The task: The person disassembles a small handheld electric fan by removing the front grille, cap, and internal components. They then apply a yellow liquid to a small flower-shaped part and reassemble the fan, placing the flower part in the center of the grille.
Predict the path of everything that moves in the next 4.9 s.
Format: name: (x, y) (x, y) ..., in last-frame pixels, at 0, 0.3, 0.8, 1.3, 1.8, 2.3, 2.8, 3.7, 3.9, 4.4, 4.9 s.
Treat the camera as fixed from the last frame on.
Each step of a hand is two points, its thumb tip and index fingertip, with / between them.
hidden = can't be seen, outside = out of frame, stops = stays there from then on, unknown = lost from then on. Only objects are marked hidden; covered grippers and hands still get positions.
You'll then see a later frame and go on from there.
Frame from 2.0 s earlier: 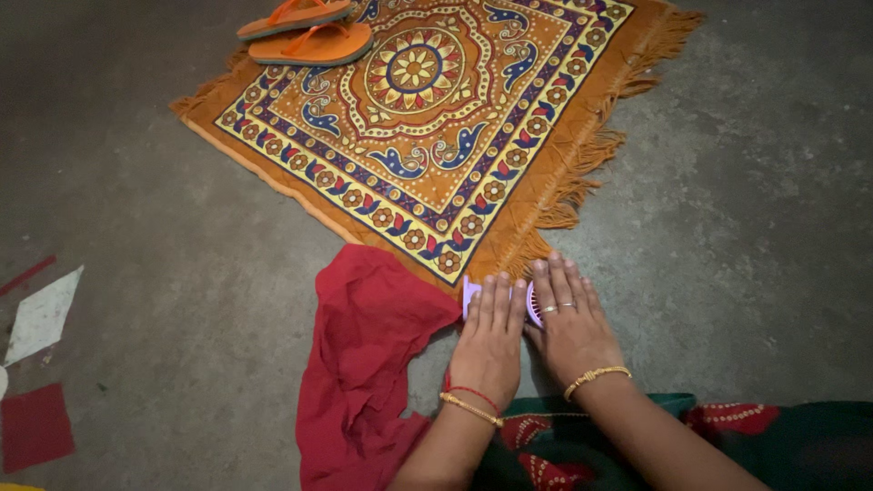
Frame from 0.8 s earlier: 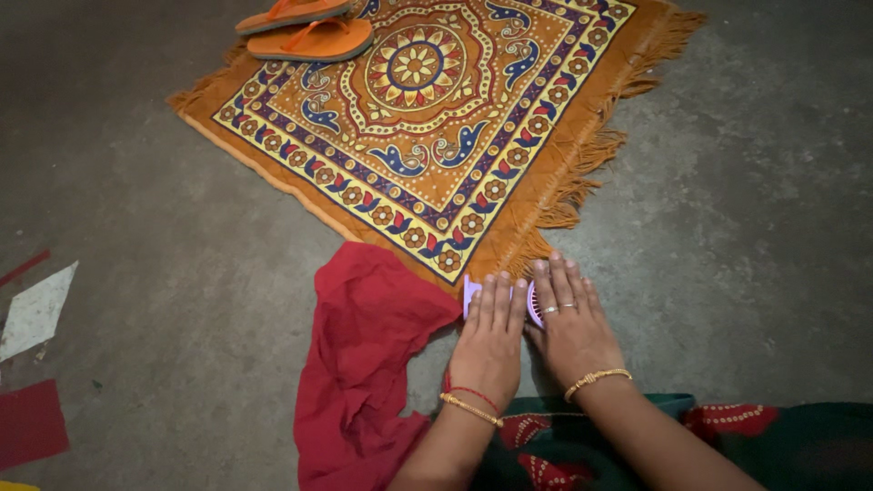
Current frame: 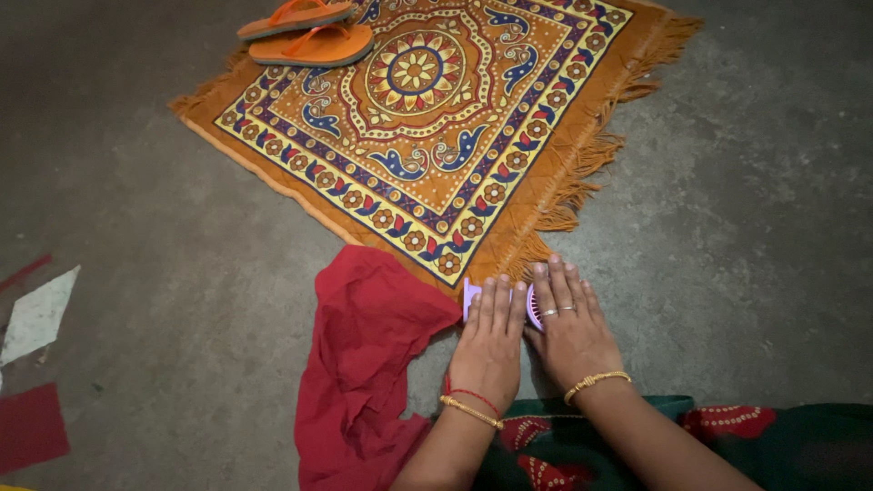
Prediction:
purple handheld fan: (532, 306) (532, 306) (532, 306) (539, 300) (546, 294) (554, 288) (560, 285) (637, 323) (655, 325) (651, 336) (655, 341)
purple square fan base: (469, 297) (469, 297) (469, 297) (469, 297) (469, 297) hidden hidden (644, 250) (659, 254) (640, 253) (632, 254)
left hand: (513, 335)/(516, 283) (513, 336)/(517, 284) (505, 341)/(511, 279) (612, 290)/(578, 275) (588, 306)/(547, 265) (510, 278)/(493, 249) (492, 296)/(506, 255) (658, 282)/(650, 217) (683, 297)/(671, 216) (655, 266)/(620, 236) (653, 262)/(623, 233)
right hand: (526, 325)/(542, 267) (527, 325)/(543, 268) (541, 347)/(546, 267) (538, 331)/(563, 246) (532, 335)/(545, 257) (565, 325)/(576, 252) (556, 331)/(570, 237) (594, 308)/(577, 262) (597, 306)/(579, 265) (586, 301)/(582, 285) (586, 293)/(586, 285)

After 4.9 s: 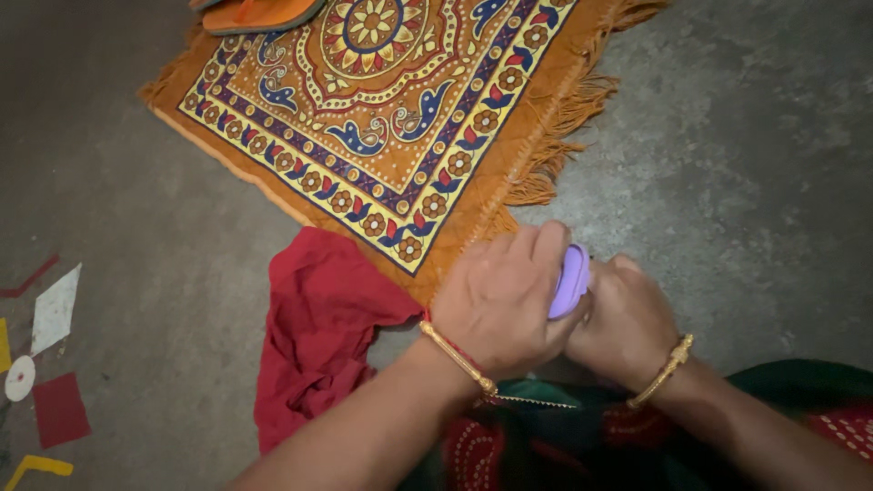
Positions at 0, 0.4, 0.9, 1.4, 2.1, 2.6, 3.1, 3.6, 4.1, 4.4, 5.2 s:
purple handheld fan: (607, 391) (610, 397) (600, 394) (703, 319) (702, 328) (714, 314) hidden hidden hidden (600, 329) (584, 290)
purple square fan base: (570, 281) (576, 295) (576, 284) (551, 252) (569, 256) (488, 235) (530, 274) (536, 312) (536, 312) (584, 360) (533, 260)
pink fan handle cover: hidden hidden hidden (578, 294) (578, 284) (578, 277) (578, 278) (590, 277) (593, 268) (599, 265) (654, 225)
left hand: (601, 289)/(565, 248) (622, 305)/(582, 264) (605, 271)/(571, 253) (605, 227)/(544, 217) (599, 245)/(574, 238) (487, 189)/(484, 199) (545, 210)/(549, 253) (518, 257)/(521, 240) (551, 306)/(534, 272) (571, 382)/(561, 311) (605, 355)/(563, 256)
right hand: (552, 305)/(554, 293) (534, 326)/(531, 295) (526, 310)/(526, 284) (557, 290)/(571, 280) (557, 311)/(578, 295) (564, 303)/(585, 278) (559, 306)/(566, 272) (547, 304)/(576, 274) (553, 292)/(573, 263) (556, 284)/(579, 264) (614, 218)/(611, 218)

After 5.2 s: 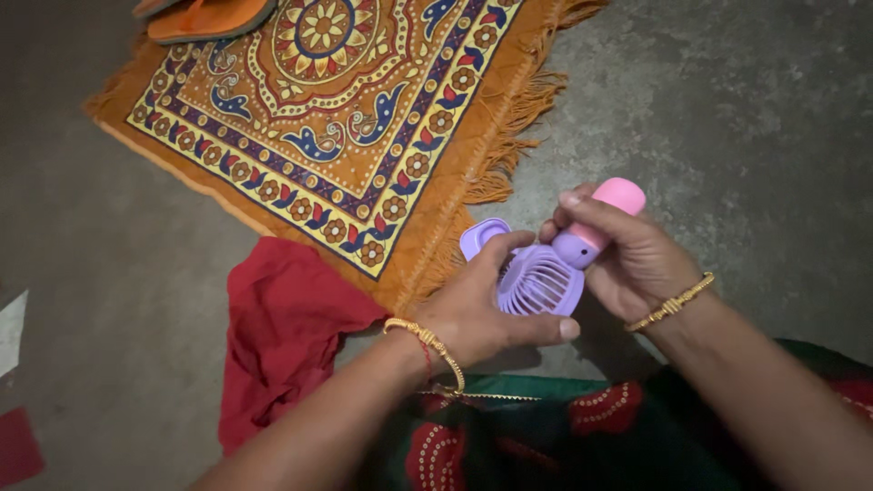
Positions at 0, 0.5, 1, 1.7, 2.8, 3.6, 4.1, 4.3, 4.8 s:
purple handheld fan: (548, 273) (507, 256) (487, 254) (446, 225) (449, 221) (577, 196) (588, 209) (595, 201) (612, 184)
pink fan handle cover: (612, 205) (592, 215) (563, 283) (563, 302) (548, 283) (554, 282) (583, 298) (588, 284) (608, 265)
small purple flower-shaped piece: hidden hidden (458, 257) hidden hidden (583, 177) (588, 188) (595, 181) (619, 164)
left hand: (567, 335)/(529, 241) (510, 268)/(508, 244) (493, 196)/(492, 223) (531, 274)/(534, 245) (537, 261)/(540, 240) (583, 295)/(541, 244) (605, 279)/(595, 286) (612, 272)/(599, 293) (637, 255)/(596, 277)
right hand: (573, 199)/(572, 200) (576, 209)/(553, 206) (533, 307)/(525, 294) (539, 337)/(550, 339) (524, 319)/(508, 287) (598, 195)/(549, 198) (609, 182)/(561, 192) (617, 174)/(561, 188) (644, 155)/(602, 152)

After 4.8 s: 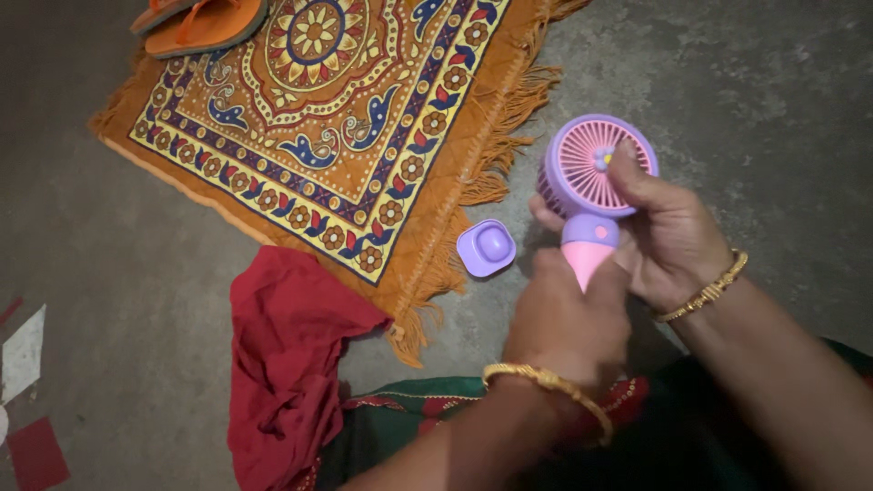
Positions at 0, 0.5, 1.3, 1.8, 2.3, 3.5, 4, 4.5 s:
purple handheld fan: (596, 180) (632, 175) (591, 192) (579, 197) (553, 213) (590, 228) (607, 230) (605, 217)
pink fan handle cover: (587, 263) (531, 281) (510, 218) outside stops
small purple flower-shaped piece: (604, 160) (642, 144) (594, 161) (583, 169) (553, 200) (569, 233) hidden hidden
left hand: (619, 252)/(581, 274) (562, 279)/(528, 279) (532, 238)/(488, 212) (542, 223)/(534, 247) (553, 246)/(506, 197) (630, 278)/(572, 152) (614, 258)/(571, 178) (577, 243)/(563, 181)
right hand: (629, 150)/(589, 147) (661, 132)/(616, 132) (613, 152)/(573, 156) (600, 155)/(554, 162) (585, 173)/(548, 172) (625, 144)/(562, 173) (662, 137)/(602, 156) (647, 148)/(598, 155)

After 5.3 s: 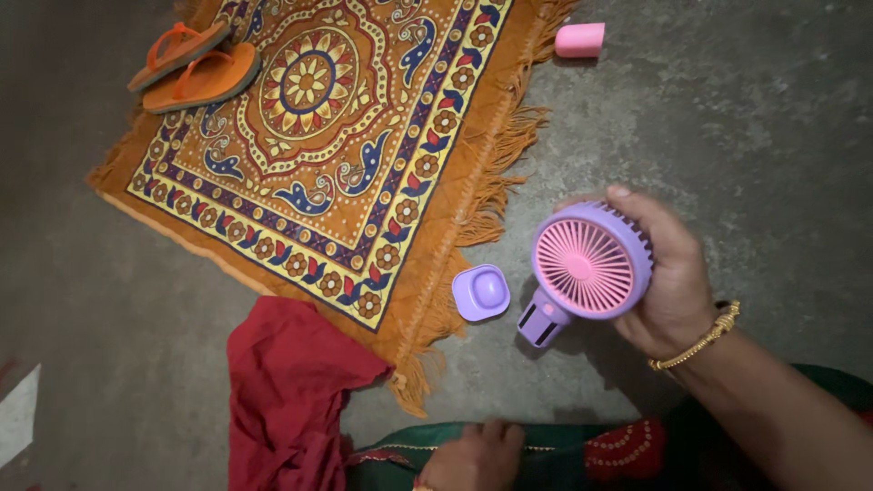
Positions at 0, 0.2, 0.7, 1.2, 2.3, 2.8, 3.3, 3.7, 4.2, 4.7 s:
purple handheld fan: (584, 270) (581, 275) (588, 274) (580, 275) (581, 280) (589, 287) (568, 292) (559, 306) (560, 300) (589, 286)
small purple flower-shaped piece: hidden hidden (467, 338) (478, 306) (539, 276) (577, 249) (573, 183) (620, 169) (638, 124) (638, 124)
left hand: (511, 462)/(511, 442) (509, 455)/(512, 444) (468, 334)/(473, 315) (484, 319)/(490, 277) (554, 293)/(544, 236) (581, 261)/(564, 242) (574, 182)/(565, 181) (616, 169)/(613, 170) (557, 203)/(548, 190) (620, 333)/(597, 203)
right hand: (622, 188)/(568, 208) (616, 195)/(560, 215) (619, 194)/(564, 214) (613, 196)/(560, 217) (611, 203)/(562, 224) (602, 212)/(550, 233) (597, 218)/(558, 230) (585, 227)/(548, 230) (585, 224)/(555, 237) (594, 225)/(555, 238)

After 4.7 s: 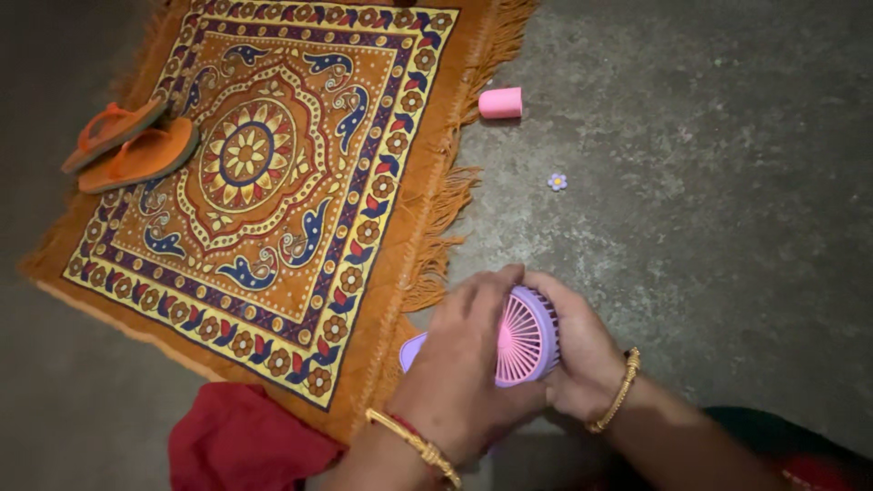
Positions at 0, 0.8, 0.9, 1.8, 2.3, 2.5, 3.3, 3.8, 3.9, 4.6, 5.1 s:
purple handheld fan: (522, 338) (499, 311) (494, 314) (505, 329) (502, 330) (504, 334) (514, 336) (504, 328) (495, 318) (501, 322) (502, 324)
left hand: (550, 387)/(516, 262) (512, 369)/(484, 252) (513, 375)/(479, 252) (491, 372)/(491, 282) (511, 381)/(472, 267) (519, 390)/(488, 283) (543, 395)/(490, 285) (525, 376)/(477, 288) (516, 369)/(469, 283) (521, 387)/(477, 264) (521, 391)/(488, 268)
right hand: (527, 274)/(491, 290) (518, 293)/(482, 253) (516, 306)/(478, 260) (510, 358)/(485, 281) (512, 360)/(488, 287) (525, 365)/(501, 296) (531, 350)/(498, 302) (517, 358)/(480, 293) (501, 361)/(470, 286) (522, 333)/(501, 267) (526, 329)/(505, 269)

